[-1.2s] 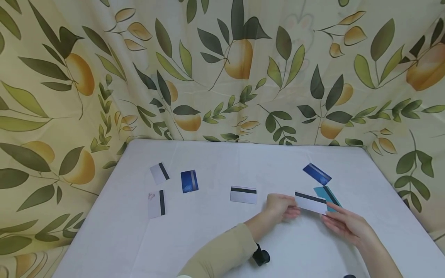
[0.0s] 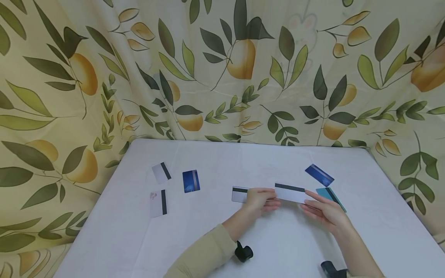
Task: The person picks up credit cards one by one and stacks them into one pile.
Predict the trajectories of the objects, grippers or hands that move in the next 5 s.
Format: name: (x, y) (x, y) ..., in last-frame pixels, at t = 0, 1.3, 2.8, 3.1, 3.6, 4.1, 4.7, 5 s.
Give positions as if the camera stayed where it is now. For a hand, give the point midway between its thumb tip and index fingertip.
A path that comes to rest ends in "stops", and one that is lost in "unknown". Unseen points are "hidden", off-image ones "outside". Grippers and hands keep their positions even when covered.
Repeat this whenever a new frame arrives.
silver card with black stripe: (290, 193) (263, 190) (246, 194) stops
left hand: (284, 192) (259, 190) (242, 193) stops
right hand: (313, 195) (287, 192) (267, 195) stops

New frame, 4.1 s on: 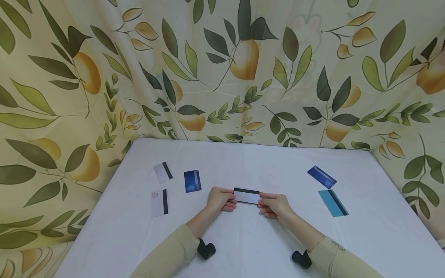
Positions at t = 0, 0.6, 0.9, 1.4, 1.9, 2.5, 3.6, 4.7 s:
left hand: (243, 195) (244, 196) (244, 196) (243, 196) (243, 196) (243, 196) (262, 192) (295, 187)
right hand: (267, 197) (266, 197) (267, 198) (266, 198) (266, 198) (267, 197) (307, 183) (350, 189)

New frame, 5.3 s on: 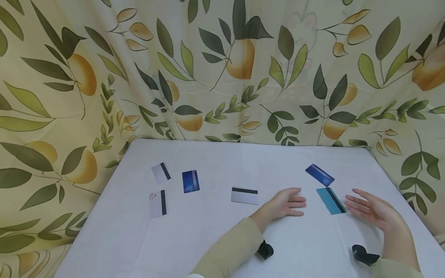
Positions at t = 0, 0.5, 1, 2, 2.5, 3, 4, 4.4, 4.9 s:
teal card with black stripe: (331, 201) (331, 201) (331, 201) (329, 201) (327, 202) (326, 203) (322, 205) (320, 205) (316, 203)
left hand: (308, 189) (318, 191) (321, 191) (321, 192) (321, 192) (319, 193) (318, 195) (317, 195) (314, 197)
right hand: (361, 189) (359, 191) (359, 193) (353, 194) (352, 195) (351, 196) (343, 198) (339, 198) (334, 198)

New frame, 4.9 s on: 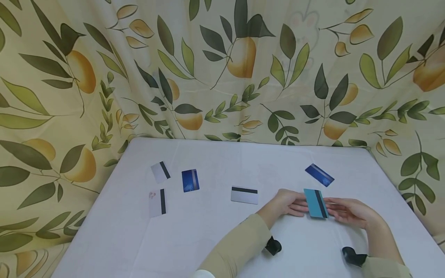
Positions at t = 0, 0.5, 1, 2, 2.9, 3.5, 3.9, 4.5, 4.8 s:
teal card with black stripe: (316, 203) (314, 201) (310, 201) (299, 199) (289, 209) (287, 208) (282, 196) (268, 183) (262, 181)
left hand: (314, 197) (311, 197) (307, 197) (295, 193) (282, 201) (281, 201) (276, 192) (264, 184) (260, 183)
right hand: (334, 198) (328, 196) (322, 197) (311, 194) (298, 200) (296, 197) (301, 182) (290, 184) (283, 185)

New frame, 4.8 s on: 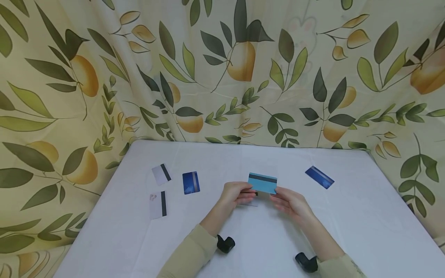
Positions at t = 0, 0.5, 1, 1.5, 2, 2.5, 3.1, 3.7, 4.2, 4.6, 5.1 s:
teal card with black stripe: (262, 183) (254, 185) (247, 190) (245, 193) (245, 195) stops
left hand: (260, 185) (252, 187) (245, 191) (243, 195) stops
right hand: (283, 187) (274, 189) (267, 194) (264, 198) stops

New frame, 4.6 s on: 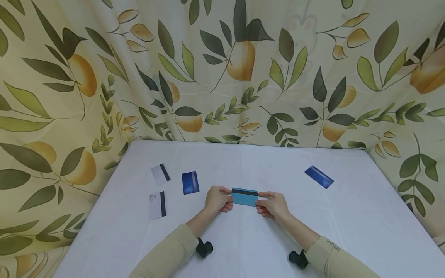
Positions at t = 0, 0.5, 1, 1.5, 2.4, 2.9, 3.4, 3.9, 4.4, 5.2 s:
left hand: (241, 196) (241, 195) (241, 191) (259, 185) (292, 181) (302, 178) (308, 178) (309, 177) stops
right hand: (264, 198) (264, 198) (273, 193) (304, 185) (333, 176) (342, 166) (343, 164) (340, 165) (334, 171) (327, 179)

